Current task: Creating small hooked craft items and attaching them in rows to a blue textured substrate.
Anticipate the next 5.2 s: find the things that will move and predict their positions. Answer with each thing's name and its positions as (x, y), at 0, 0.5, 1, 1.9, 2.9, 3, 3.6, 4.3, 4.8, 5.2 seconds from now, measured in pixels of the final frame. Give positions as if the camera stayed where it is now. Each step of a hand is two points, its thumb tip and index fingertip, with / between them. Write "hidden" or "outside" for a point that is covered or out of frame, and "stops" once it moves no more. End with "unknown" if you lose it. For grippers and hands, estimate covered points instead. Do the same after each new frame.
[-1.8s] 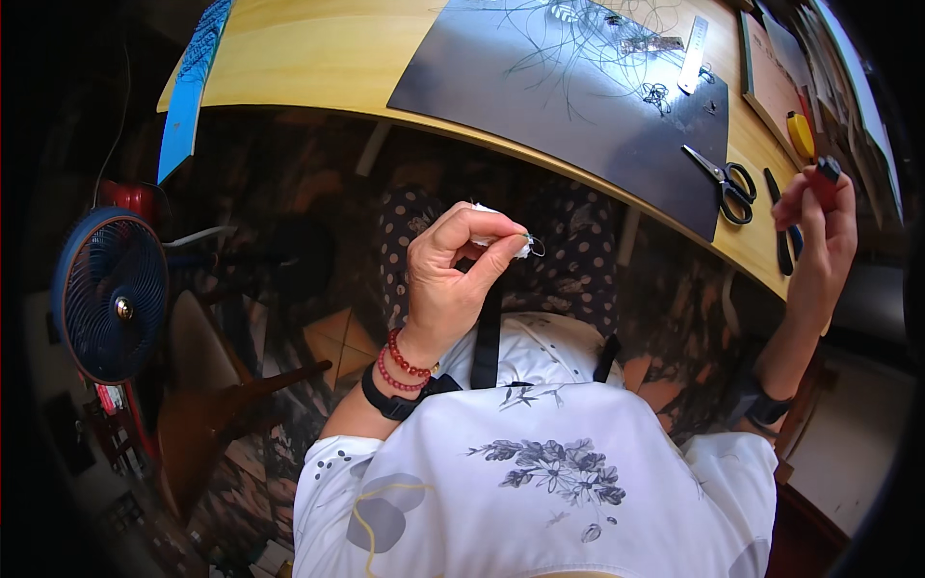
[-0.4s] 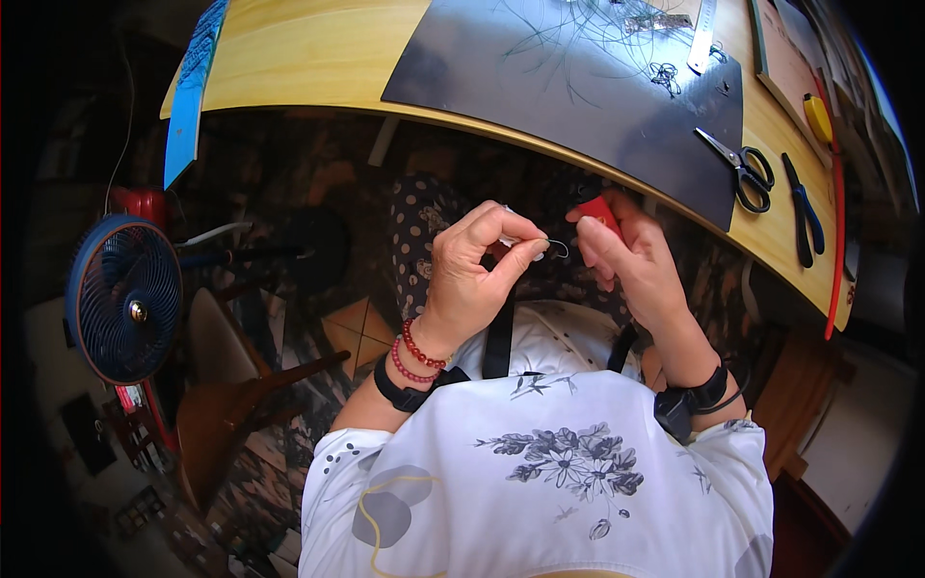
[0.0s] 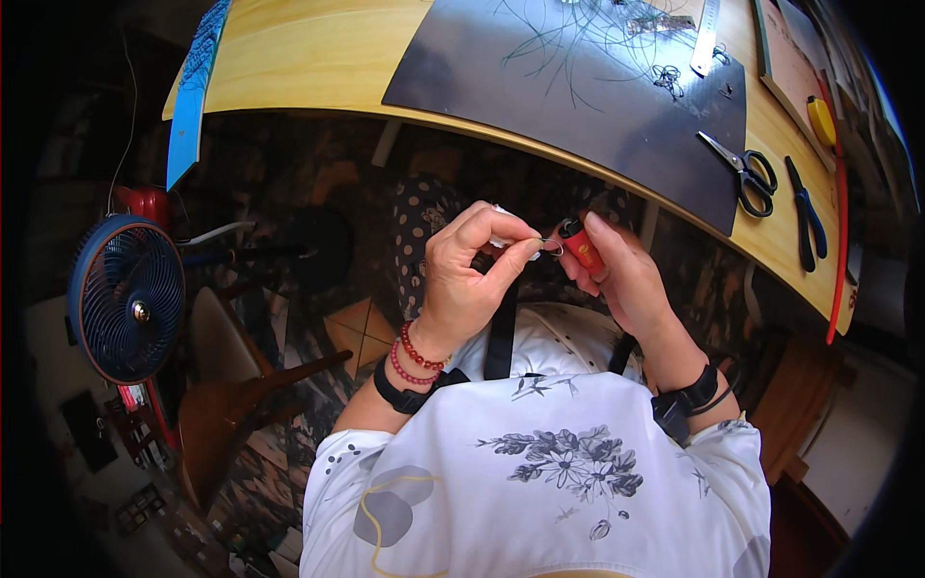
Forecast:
red lighter: (581, 246) (569, 237) (566, 251) (563, 255) (596, 256) (664, 254) (810, 178) stops
blue board with rows of hooks: (191, 95) (191, 95) (191, 95) (191, 95) (191, 95) (191, 95) (191, 95) (191, 95) (202, 92) (220, 110)
small white wad: (506, 225) (498, 226) (489, 224) (490, 219) (485, 220) (482, 218) (563, 73) (322, 155) hidden hidden
fish hook with line: (554, 247) (546, 247) (540, 249) (553, 254) (551, 254) (547, 253) (622, 120) stops
left hand: (532, 243)/(529, 238) (526, 250)/(522, 243) (522, 250)/(516, 243) (532, 252)/(525, 246) (529, 251)/(523, 244) (526, 249)/(519, 243) (598, 114)/(602, 106) (287, 133)/(316, 135) (173, 180)/(185, 179) (234, 192)/(235, 155)
right hand: (592, 215)/(554, 243) (580, 217)/(539, 236) (562, 234)/(548, 237) (567, 217)/(545, 229) (607, 227)/(583, 255) (680, 238)/(652, 241) (813, 162)/(825, 143) (758, 192)/(767, 174) (770, 183)/(776, 175) (755, 197)/(758, 189)

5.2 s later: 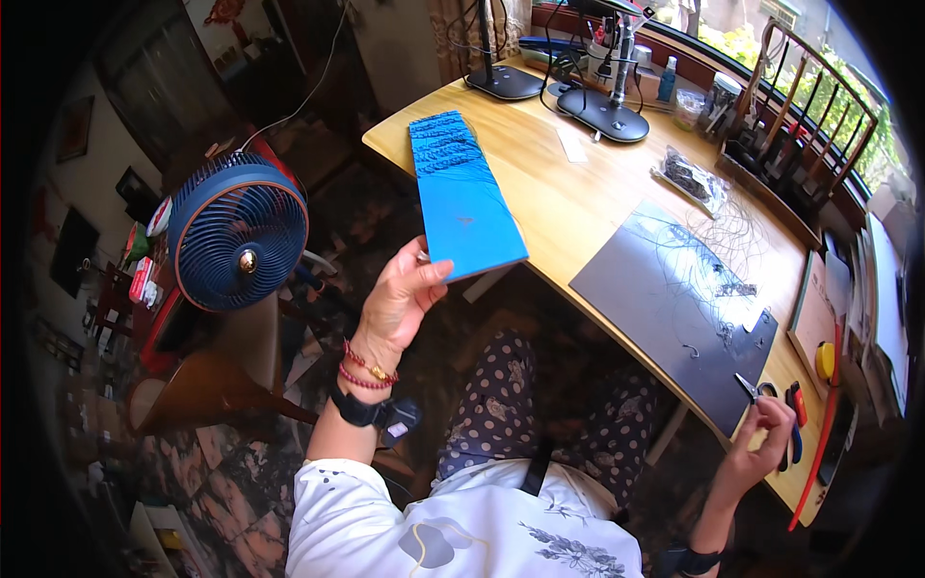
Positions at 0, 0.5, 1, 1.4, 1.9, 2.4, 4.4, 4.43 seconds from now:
blue board with rows of hooks: (462, 195) (551, 294) (568, 269) (558, 241) (558, 236) (555, 233) (533, 259) (533, 259)
bunch of hooks with green lines: hidden hidden hidden (736, 177) (736, 177) (733, 172) (636, 282) (636, 282)
left hand: (449, 263)/(449, 234) (558, 380)/(560, 363) (551, 298)/(552, 311) (535, 273)/(534, 289) (532, 288)/(530, 302) (535, 290)/(534, 303) (508, 277)/(519, 286) (508, 277)/(519, 286)
right hand: (752, 410)/(755, 405) (634, 379)/(615, 388) (707, 359)/(686, 382) (806, 197)/(798, 206) (759, 167)/(760, 194) (752, 178)/(749, 183) (689, 313)/(695, 302) (693, 309)/(700, 297)

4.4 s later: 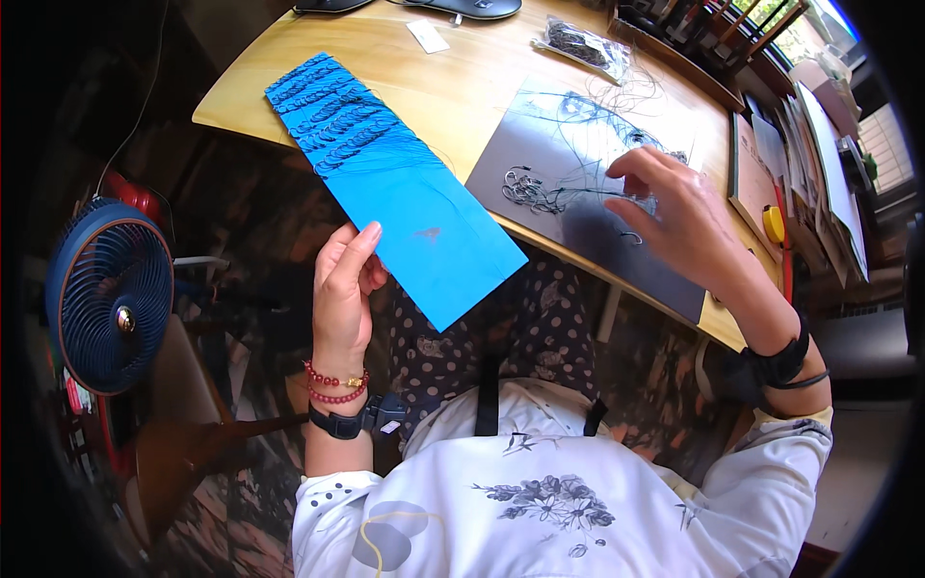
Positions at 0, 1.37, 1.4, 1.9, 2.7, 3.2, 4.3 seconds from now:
small white wad: hidden (340, 202) (337, 199) (317, 243) (300, 289) (309, 169) (251, 273)
left hand: (369, 223)/(387, 227) (316, 187)/(340, 183) (313, 184)/(338, 181) (310, 157)/(332, 157) (294, 285)/(294, 279) (287, 155)/(312, 153) (285, 268)/(277, 266)
right hand: (616, 199)/(620, 182) (548, 145)/(547, 139) (547, 145)/(547, 139) (550, 123)/(543, 113) (552, 122)/(541, 115) (547, 128)/(541, 120) (536, 120)/(531, 114)

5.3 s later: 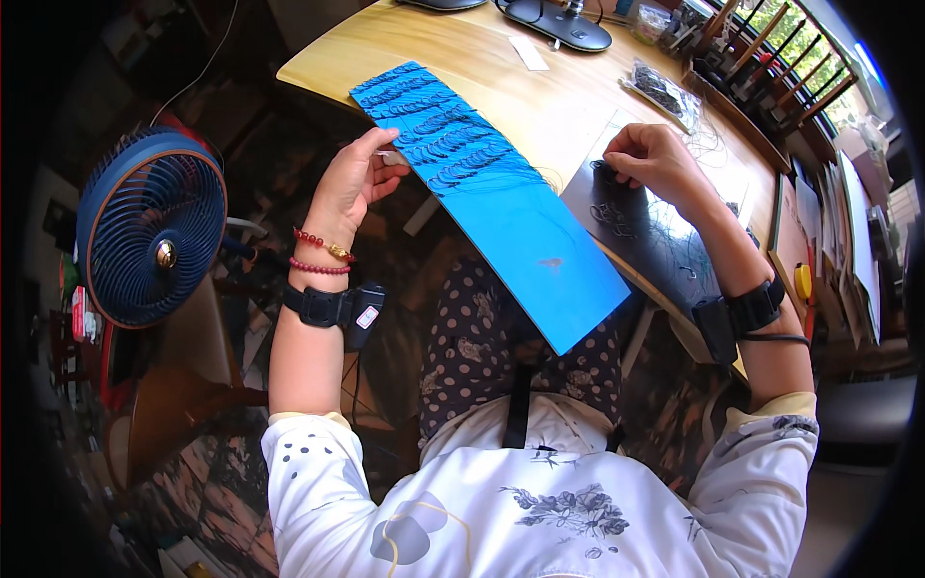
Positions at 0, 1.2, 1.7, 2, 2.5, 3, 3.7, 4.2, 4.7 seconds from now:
blue board with rows of hooks: (491, 199) (472, 264) (463, 278) (481, 286) (482, 309) (472, 303) stops
small white wad: (392, 158) (406, 279) hidden hidden hidden hidden hidden hidden hidden
fish hook with line: (604, 162) (632, 172) (555, 348) (553, 327) (551, 342) (540, 343) (535, 336) stops
left hand: (392, 125)/(397, 142) (388, 240)/(399, 254) (389, 285)/(411, 289) (420, 312)/(443, 293) (435, 344)/(452, 312) (433, 333)/(459, 311) (429, 329)/(454, 308) (426, 330)/(451, 309) (427, 328)/(446, 301)
right hand: (610, 157)/(609, 157) (638, 178)/(645, 179) (568, 343)/(573, 339) (565, 328)/(573, 324) (564, 337)/(570, 335) (559, 345)/(558, 338) (557, 343)/(553, 331) (558, 349)/(548, 334) (551, 339)/(554, 329)

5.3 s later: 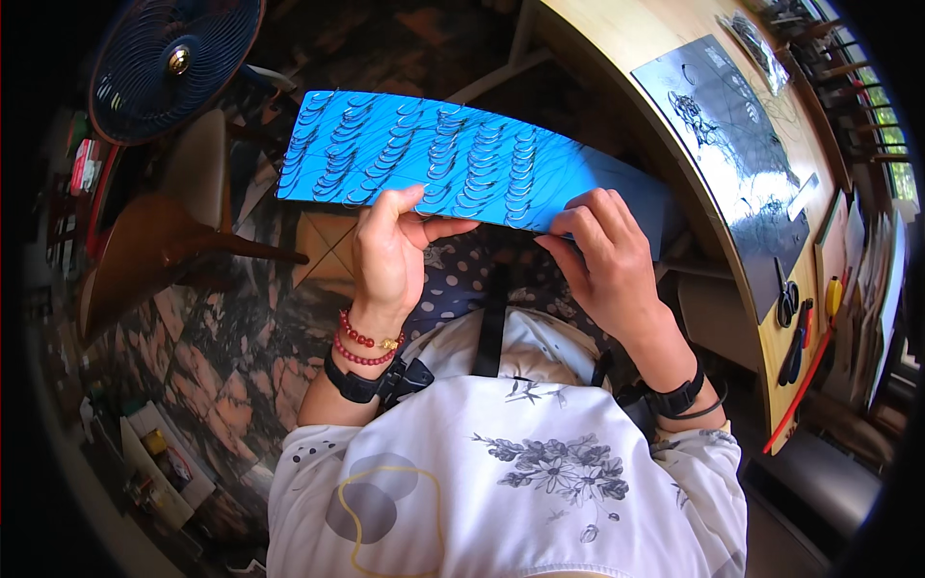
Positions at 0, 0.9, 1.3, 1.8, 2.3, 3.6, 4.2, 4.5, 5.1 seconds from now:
blue board with rows of hooks: (474, 163) (469, 159) (469, 158) (466, 164) (470, 168) (484, 177) stops
fish hook with line: (536, 231) (534, 223) (525, 223) (521, 226) (513, 228) hidden hidden hidden hidden
fish hook with line: (687, 74) (687, 74) (687, 74) (687, 74) (687, 74) hidden (699, 75) (695, 70) (708, 71)
right hand: (553, 240)/(567, 230) (554, 236)/(566, 221) (557, 250)/(554, 234) (553, 268)/(550, 253) (557, 248)/(562, 239) (702, 70)/(687, 53) (710, 80)/(715, 77) (706, 76)/(710, 70) (713, 80)/(721, 78)

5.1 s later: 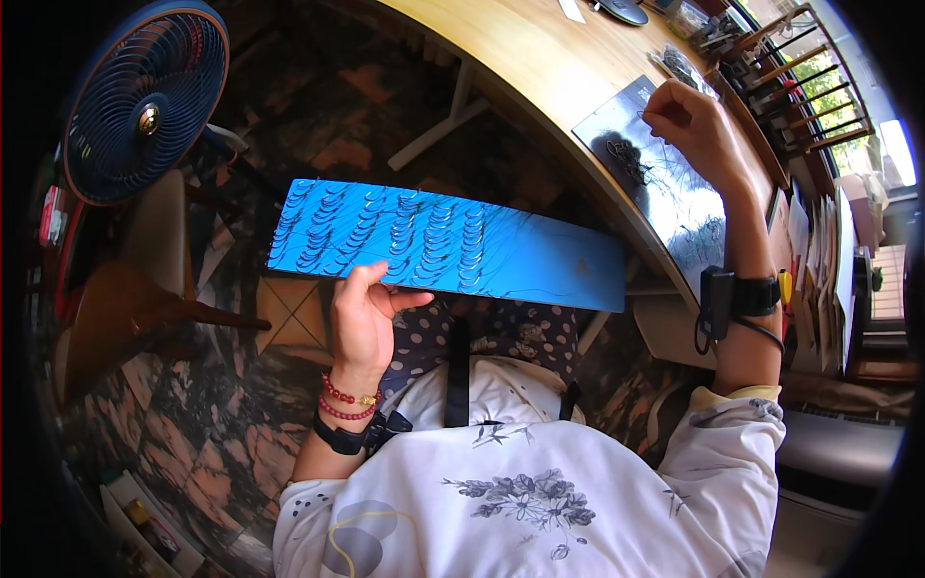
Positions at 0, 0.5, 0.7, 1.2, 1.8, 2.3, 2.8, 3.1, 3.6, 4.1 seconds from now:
blue board with rows of hooks: (444, 243) (426, 229) (419, 229) (418, 230) stops
fish hook with line: (642, 118) (506, 263) (491, 278) (486, 283) (488, 287) (488, 291) (491, 295) (486, 296) stops
right hand: (646, 123)/(653, 119) (529, 264)/(533, 261) (516, 278)/(517, 276) (510, 282)/(511, 280) (518, 291)/(509, 282) (516, 294)/(510, 284) (516, 293)/(515, 288) (511, 300)/(507, 288) (517, 311)/(509, 294) (521, 309)/(511, 294)

